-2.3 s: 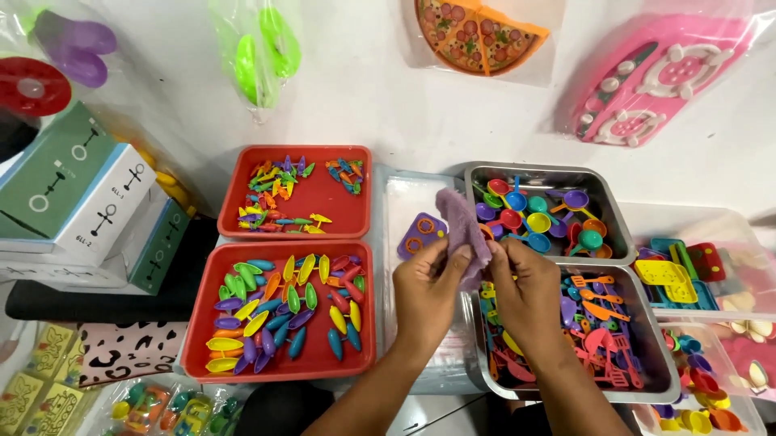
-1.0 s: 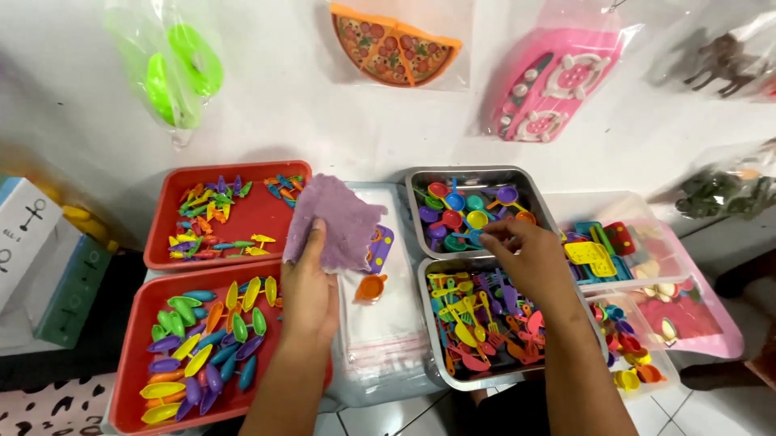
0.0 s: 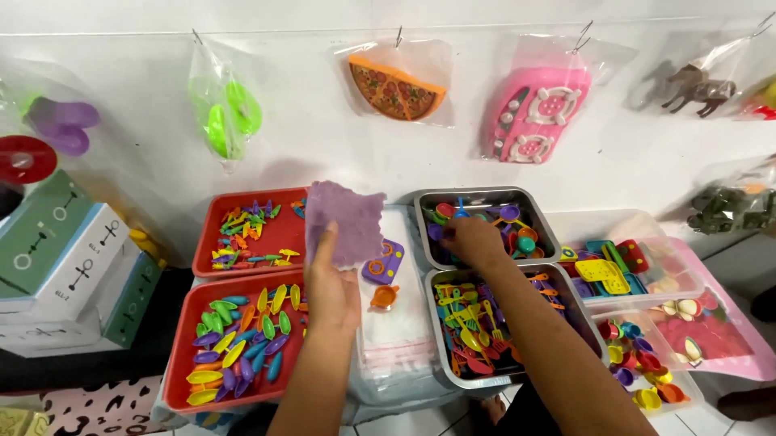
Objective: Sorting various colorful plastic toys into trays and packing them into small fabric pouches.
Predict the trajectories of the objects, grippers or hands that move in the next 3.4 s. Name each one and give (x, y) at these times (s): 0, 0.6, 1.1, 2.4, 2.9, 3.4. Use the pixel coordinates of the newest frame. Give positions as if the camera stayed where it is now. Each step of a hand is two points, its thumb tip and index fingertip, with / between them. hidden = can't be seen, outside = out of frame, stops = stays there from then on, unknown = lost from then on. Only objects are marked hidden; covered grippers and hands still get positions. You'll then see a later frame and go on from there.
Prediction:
purple fabric cloth: (347, 223) (371, 238) (404, 252) (413, 257) (397, 256) (408, 262)
red toy pan: (443, 216) (441, 206) (426, 235) (428, 266) hidden hidden
left hand: (333, 225)/(327, 216) (368, 245)/(345, 241) (383, 257)/(397, 252) (397, 276)/(402, 258) (387, 271)/(390, 259) (396, 279)/(399, 266)
right hand: (444, 244)/(448, 237) (464, 236)/(457, 220) (440, 252)/(441, 238) (439, 276)/(445, 259) unknown

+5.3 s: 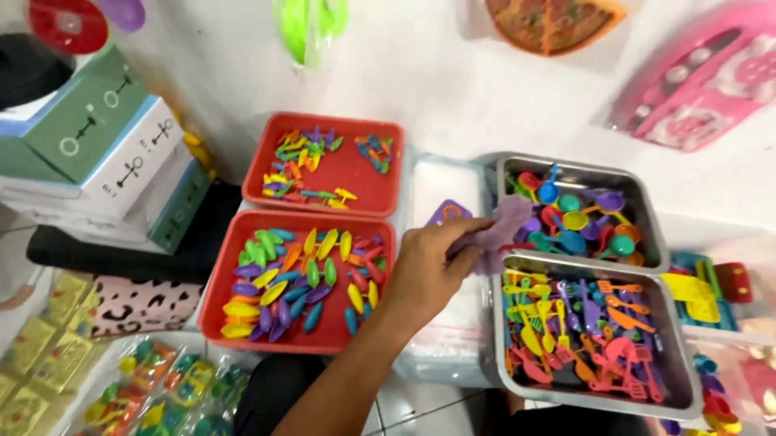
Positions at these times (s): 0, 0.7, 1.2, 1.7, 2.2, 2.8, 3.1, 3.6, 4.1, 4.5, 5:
purple fabric cloth: (501, 230) (507, 280) (501, 239) (522, 254) (505, 263) (504, 301) (501, 259) (522, 252) (510, 275) (437, 210) (477, 236)
red toy pan: hidden hidden hidden (503, 250) hidden hidden hidden (496, 244) (506, 258) (513, 268) (487, 269)
left hand: (476, 257)/(492, 230) (479, 286)/(495, 276) (482, 261)/(484, 238) (488, 263)/(503, 276) (481, 275)/(488, 260) (497, 309)/(485, 298) (491, 267)/(491, 255) (485, 260)/(503, 281) (514, 282)/(496, 300) (419, 215)/(429, 210) (472, 232)/(463, 238)

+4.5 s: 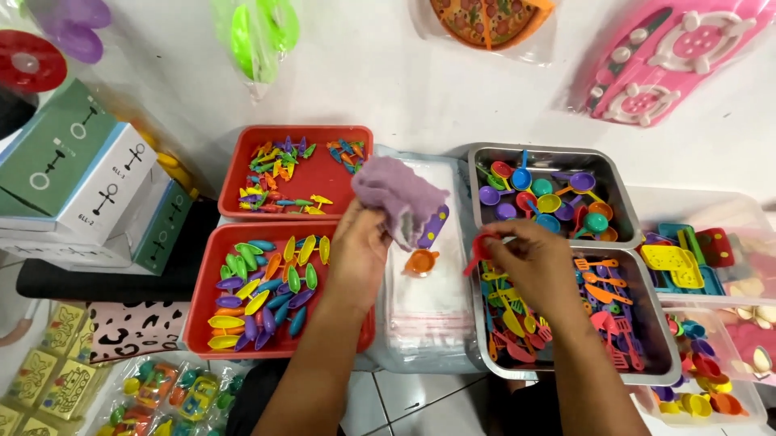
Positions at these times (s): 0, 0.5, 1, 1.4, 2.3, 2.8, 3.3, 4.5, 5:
purple fabric cloth: (398, 197) (441, 219) (472, 255) (461, 259) (376, 197) (393, 204) (465, 230) (463, 256) (464, 258)
red toy pan: (481, 247) (454, 251) hidden hidden (454, 242) stops
purple toy utensil set: hidden hidden hidden hidden (562, 275) (565, 274) (551, 237) (487, 269) (488, 268)
left hand: (380, 204)/(390, 199) (433, 216)/(427, 223) (461, 259)/(454, 247) (452, 254)/(460, 229) (361, 195)/(364, 184) (394, 207)/(382, 197) (468, 241)/(460, 264) (484, 254)/(459, 277) (481, 260)/(464, 275)
right hand: (489, 240)/(486, 227) (474, 250)/(470, 225) (478, 263)/(497, 264) (480, 261)/(480, 252) (580, 244)/(574, 226) (563, 277)/(574, 271) (549, 249)/(567, 250) (489, 267)/(493, 258) (499, 263)/(499, 247)

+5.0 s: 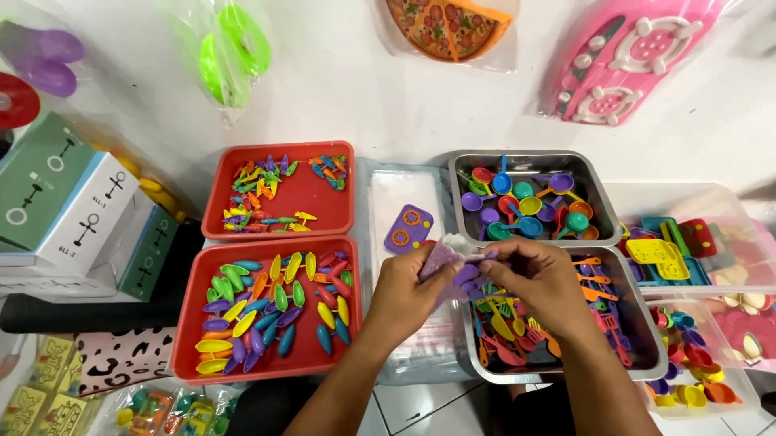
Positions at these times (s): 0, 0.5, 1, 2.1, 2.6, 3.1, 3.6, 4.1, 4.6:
purple fabric cloth: (446, 266) (456, 265) (465, 283) (451, 273) (434, 248) (451, 264) (445, 256) (438, 259) (454, 259)
purple toy utensil set: (470, 275) (469, 277) (485, 300) (483, 278) (514, 229) (479, 264) (492, 230) (472, 243) (496, 233)
left hand: (462, 268)/(447, 284) (449, 246)/(451, 278) (475, 284)/(469, 270) (457, 261)/(457, 269) (431, 235)/(440, 239) (451, 259)/(450, 269) (433, 236)/(442, 247) (441, 236)/(436, 262) (449, 245)/(459, 245)
right hand: (483, 269)/(482, 254) (477, 265)/(479, 252) (486, 266)/(488, 241) (475, 281)/(471, 244) (527, 236)/(530, 233) (486, 264)/(483, 257) (511, 245)/(507, 238) (464, 284)/(468, 287) (479, 262)/(481, 257)

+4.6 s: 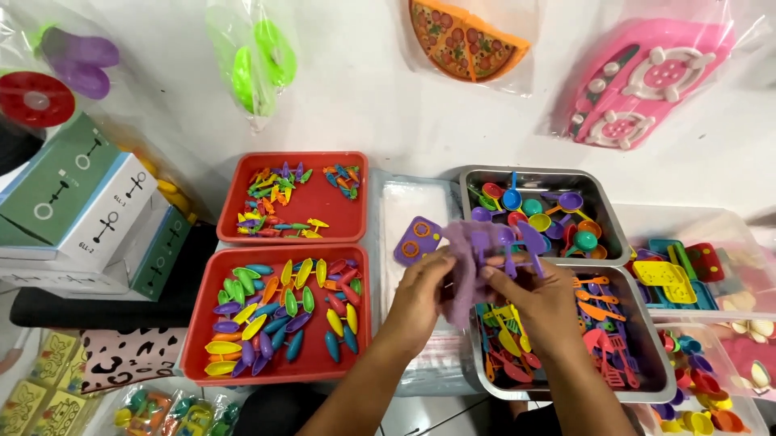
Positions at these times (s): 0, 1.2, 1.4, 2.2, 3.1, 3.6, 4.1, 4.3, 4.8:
purple fabric cloth: (464, 269) (475, 298) (474, 290) (464, 278) (366, 233) (439, 273) (458, 312) (471, 275) (548, 316)
purple toy utensil set: (506, 246) (519, 303) (513, 297) (492, 279) (485, 261) (456, 268) (421, 276) (405, 280) (417, 281)
left hand: (460, 255)/(469, 256) (480, 296)/(487, 282) (479, 285)/(482, 281) (491, 276)/(468, 284) (343, 216)/(366, 206) (431, 271)/(434, 275) (439, 307)/(427, 286) (402, 273)/(392, 248) (246, 196)/(245, 186)
right hand: (487, 274)/(490, 268) (509, 273)/(506, 259) (513, 269)/(512, 254) (486, 279)/(494, 260) (500, 262)/(501, 247) (461, 269)/(457, 229) (471, 305)/(457, 280) (484, 268)/(479, 255) (593, 277)/(599, 277)

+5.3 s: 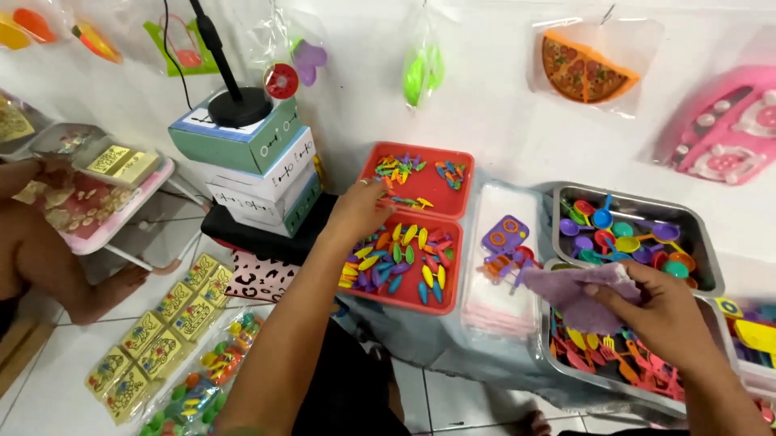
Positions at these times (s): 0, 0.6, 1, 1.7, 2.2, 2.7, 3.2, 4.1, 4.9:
purple fabric cloth: (584, 296) (590, 311) (597, 312) (544, 311) (570, 313) (569, 317) (568, 313) (561, 302) (576, 284)
left hand: (387, 211)/(383, 196) (379, 203)/(380, 198) (388, 208)/(384, 202) (377, 210)/(379, 198) (375, 210)/(375, 198) (357, 204)/(372, 186) (364, 201)/(373, 186) (382, 186)/(392, 175) (410, 219)/(407, 209)
right hand: (599, 301)/(594, 283) (623, 326)/(605, 304) (625, 322)/(609, 299) (571, 315)/(553, 295) (596, 321)/(581, 298) (599, 327)/(590, 305) (597, 322)/(584, 300) (581, 308)/(580, 290) (597, 284)/(596, 273)

